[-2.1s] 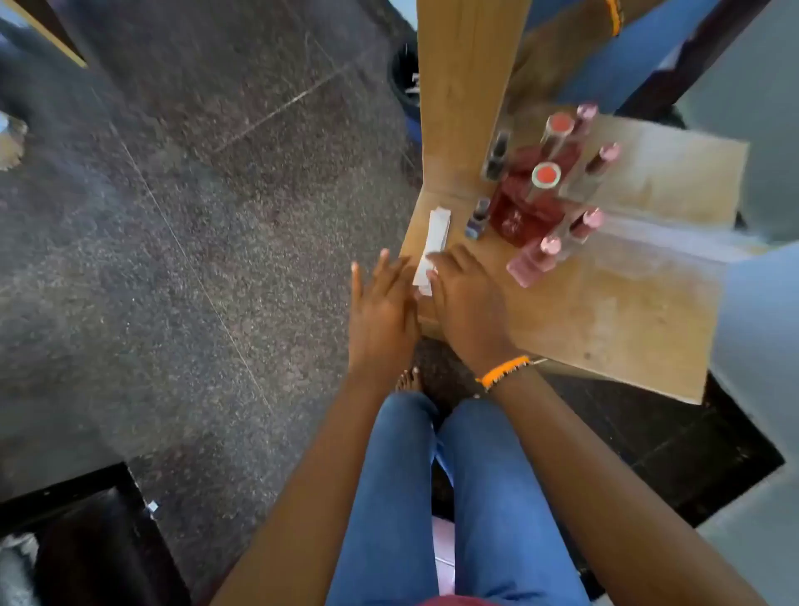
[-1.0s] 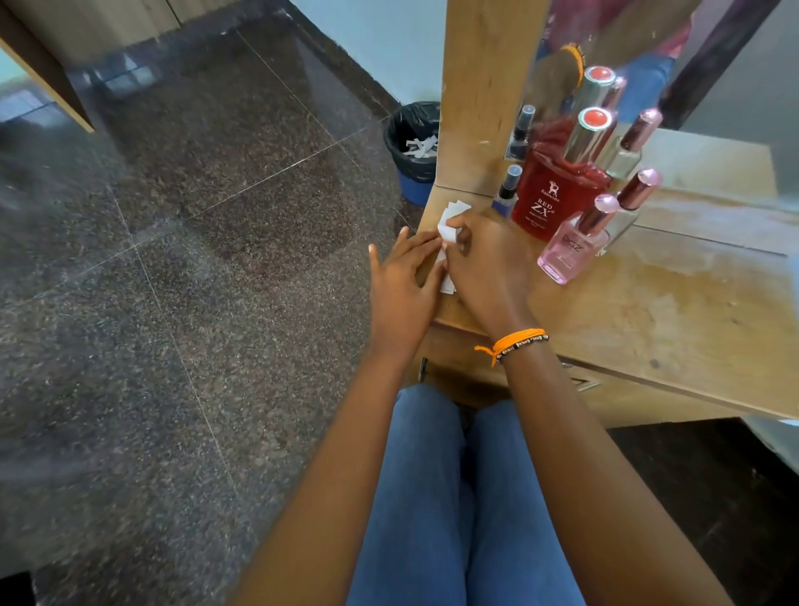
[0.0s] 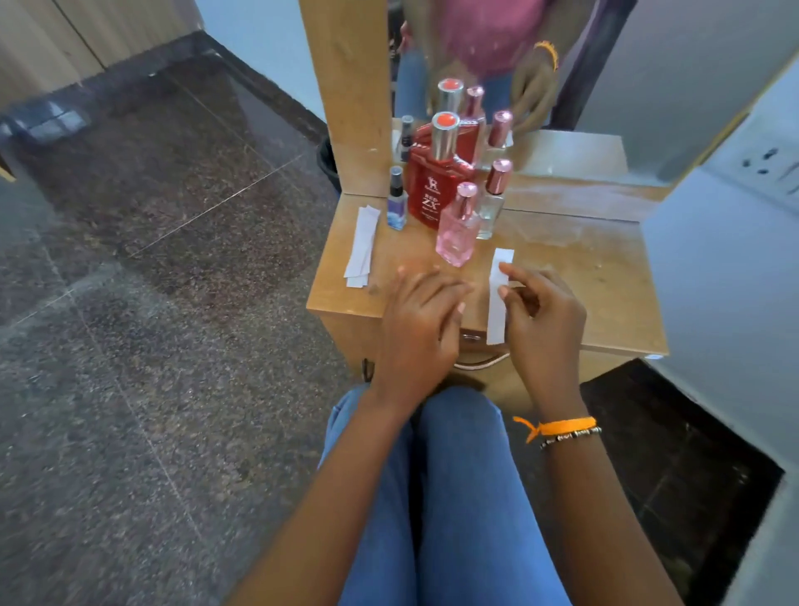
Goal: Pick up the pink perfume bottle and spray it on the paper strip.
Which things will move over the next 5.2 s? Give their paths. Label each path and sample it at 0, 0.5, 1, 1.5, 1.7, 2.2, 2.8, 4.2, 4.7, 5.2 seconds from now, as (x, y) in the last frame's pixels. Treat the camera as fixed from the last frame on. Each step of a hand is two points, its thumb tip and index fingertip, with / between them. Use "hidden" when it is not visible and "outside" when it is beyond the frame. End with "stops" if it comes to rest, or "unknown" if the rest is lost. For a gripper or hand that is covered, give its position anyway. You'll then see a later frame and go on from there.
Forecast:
pink perfume bottle: (457, 236) (457, 236) (456, 233) (449, 263) (452, 266) (460, 267) (488, 276) (565, 302) (565, 317) (526, 289)
metallic pink bottle cap: (464, 200) (464, 200) (464, 199) (464, 220) (470, 221) (483, 212) (562, 287) hidden hidden hidden
white paper strip: (499, 296) (503, 282) (504, 289) (506, 299) (506, 299) (506, 299) (506, 299) (495, 299) (495, 314) (484, 326)
left hand: (454, 303)/(467, 284) (488, 313)/(495, 292) (433, 267)/(438, 249) (457, 265)/(456, 229) (457, 270)/(459, 238) (465, 272)/(464, 230) (496, 288)/(484, 242) (496, 249)/(495, 247) (480, 261)/(496, 254) (486, 281)/(497, 250)
right hand: (506, 289)/(498, 261) (512, 281)/(501, 259) (455, 240)/(470, 209) (460, 236)/(475, 204) (454, 223)/(472, 202) (478, 226)/(478, 183) (560, 289)/(561, 267) (581, 263)/(572, 220) (567, 287)/(548, 238) (495, 298)/(497, 243)

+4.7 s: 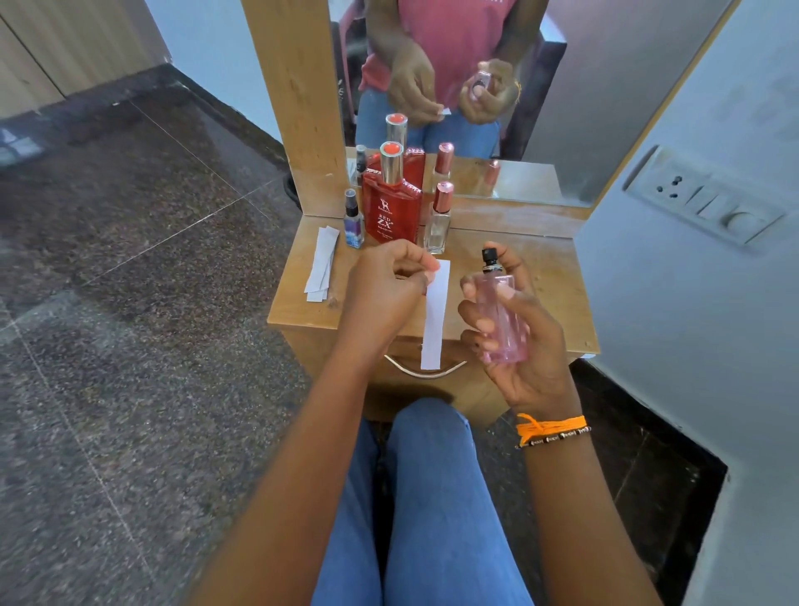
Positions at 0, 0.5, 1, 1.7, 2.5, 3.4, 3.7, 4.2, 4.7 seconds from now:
pink perfume bottle: (499, 317) (469, 296) (469, 300) (520, 301) (506, 291) (459, 286) (464, 286) stops
metallic pink bottle cap: hidden hidden hidden hidden hidden (507, 291) (523, 232) (480, 242) (489, 243)
white paper strip: (436, 315) (428, 326) (427, 325) (457, 303) (458, 285) hidden hidden hidden hidden
left hand: (428, 272)/(440, 264) (434, 290)/(442, 262) (431, 290)/(435, 261) (459, 284)/(450, 252) (457, 258)/(447, 263) (456, 284)/(452, 253) (459, 287)/(455, 251) (454, 286)/(455, 250) (460, 287)/(463, 252)
right hand: (493, 288)/(482, 248) (441, 304)/(441, 255) (439, 304)/(440, 258) (492, 297)/(510, 259) (477, 286)/(500, 247) (497, 300)/(490, 286) (516, 229)/(528, 216) (486, 249)/(483, 210) (471, 249)/(488, 226)

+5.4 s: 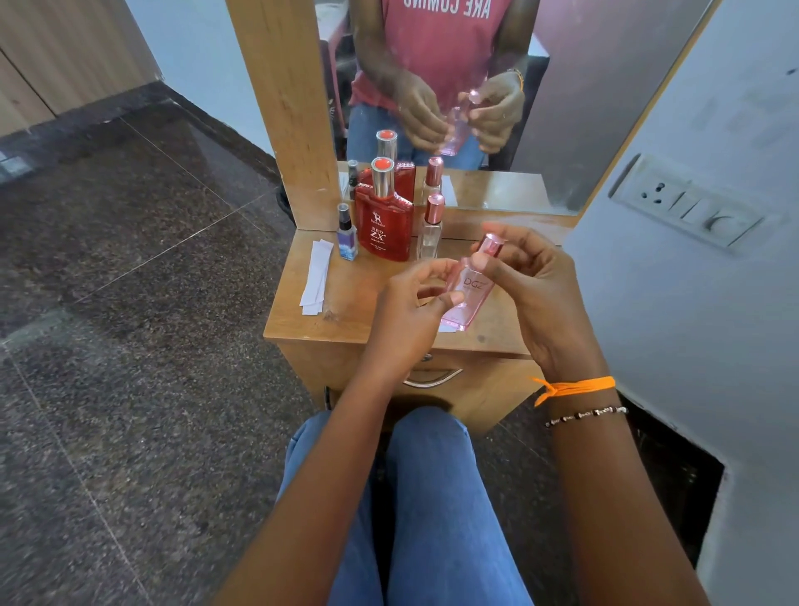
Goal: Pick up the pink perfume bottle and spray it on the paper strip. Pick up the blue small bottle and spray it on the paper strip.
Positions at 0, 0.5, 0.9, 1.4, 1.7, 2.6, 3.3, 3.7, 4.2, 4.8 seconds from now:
pink perfume bottle: (467, 295) (488, 257) (467, 246) (462, 248) stops
metallic pink bottle cap: (488, 247) (505, 221) (477, 214) (472, 220) stops
white paper strip: hidden hidden hidden hidden hidden hidden (317, 266) (312, 265) (326, 270) (324, 297)
left hand: (461, 290)/(465, 261) (447, 295)/(449, 275) (442, 310)/(452, 291) (442, 309)/(451, 289) (441, 309)/(452, 290) (315, 316)/(323, 288) (300, 317)/(316, 286) (300, 314)/(316, 288) (317, 280)/(306, 263) (318, 274)/(310, 268)
right hand: (475, 258)/(482, 225) (487, 260)/(491, 240) (464, 248)/(469, 226) (464, 253)/(468, 226) (462, 254)/(466, 227) (335, 271)/(328, 270) (317, 269)/(322, 233) (312, 273)/(308, 227) (331, 268)/(353, 237) (344, 241)/(350, 227)

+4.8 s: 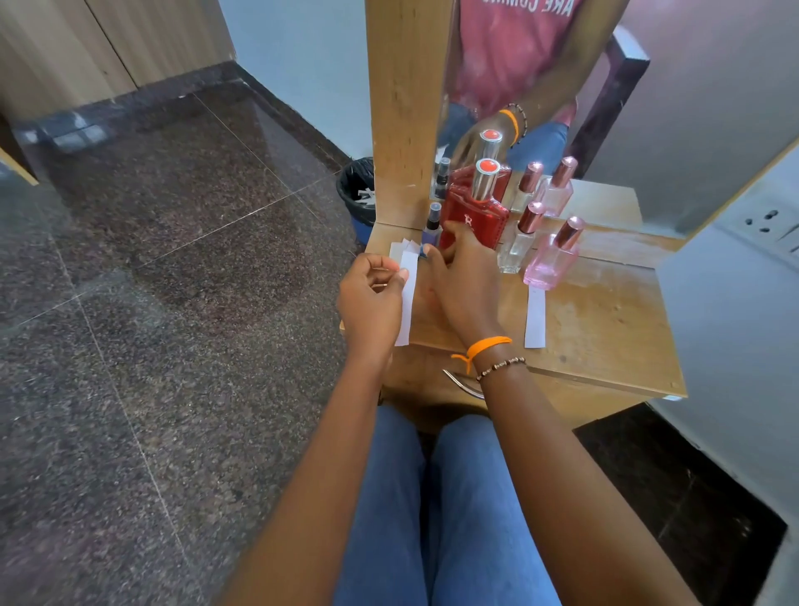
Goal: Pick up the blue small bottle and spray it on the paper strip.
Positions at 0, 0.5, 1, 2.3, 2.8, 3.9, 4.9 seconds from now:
small blue spray bottle: (431, 232) (451, 259) (499, 311) (507, 334) (502, 330) (551, 329) (533, 330)
small clear bottle cap: (434, 211) (465, 235) (521, 277) (526, 293) hidden hidden hidden
white paper strip: (406, 296) (413, 278) (485, 295) hidden (494, 315) (499, 349) (495, 348)
left hand: (401, 272)/(398, 266) (404, 281)/(422, 268) (494, 320)/(493, 306) (511, 305)/(511, 304) (506, 305)/(502, 302) (497, 323)/(493, 303) (507, 323)/(506, 305)
right hand: (430, 241)/(437, 227) (454, 259)/(457, 254) (508, 279)/(520, 263) (522, 281)/(514, 281) (555, 281)/(539, 278) (525, 326)/(534, 312) (521, 331)/(515, 286)

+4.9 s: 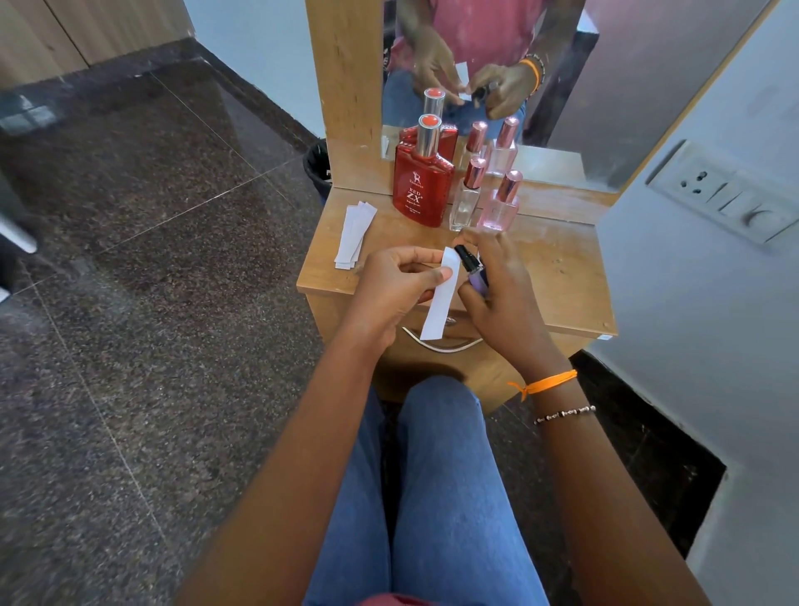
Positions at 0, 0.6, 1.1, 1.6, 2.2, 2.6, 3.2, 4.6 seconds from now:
small blue spray bottle: (476, 276) (477, 276) (475, 275) (521, 278) (565, 283) (558, 278) (558, 269) (509, 268)
white paper strip: (441, 294) (444, 295) (444, 296) (454, 298) (517, 281) stops
left hand: (450, 269)/(450, 253) (453, 269)/(453, 254) (453, 273)/(453, 257) (463, 273)/(448, 257) (511, 272)/(519, 260) (511, 265)/(515, 252) (538, 271)/(550, 261) (503, 269)/(514, 254)
right hand: (466, 278)/(458, 236) (466, 275)/(460, 242) (464, 276)/(457, 248) (508, 283)/(515, 238) (551, 285)/(562, 247) (546, 279)/(557, 242) (552, 241)/(566, 223) (534, 230)/(536, 203)

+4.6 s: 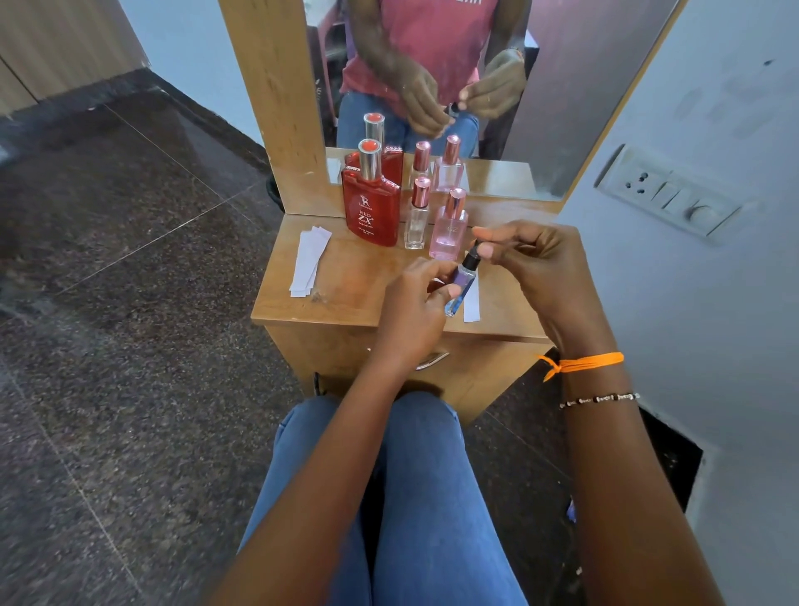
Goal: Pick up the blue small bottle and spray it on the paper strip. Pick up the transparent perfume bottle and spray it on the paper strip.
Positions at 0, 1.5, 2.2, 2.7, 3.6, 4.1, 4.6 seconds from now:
small blue spray bottle: (461, 284) (479, 238) stops
small clear bottle cap: (477, 247) (488, 210) (483, 212) stops
left hand: (454, 286)/(464, 270) (459, 302)/(470, 290) (461, 301)/(470, 290) (381, 290)/(388, 282) (294, 294)/(304, 272) (294, 293)/(307, 273) (307, 281)/(315, 262)
right hand: (478, 246)/(477, 220) (483, 240)/(484, 210) (479, 246)/(482, 210) (433, 267)/(431, 260) (312, 253)/(322, 223) (315, 260)/(310, 212) (332, 244)/(351, 219)

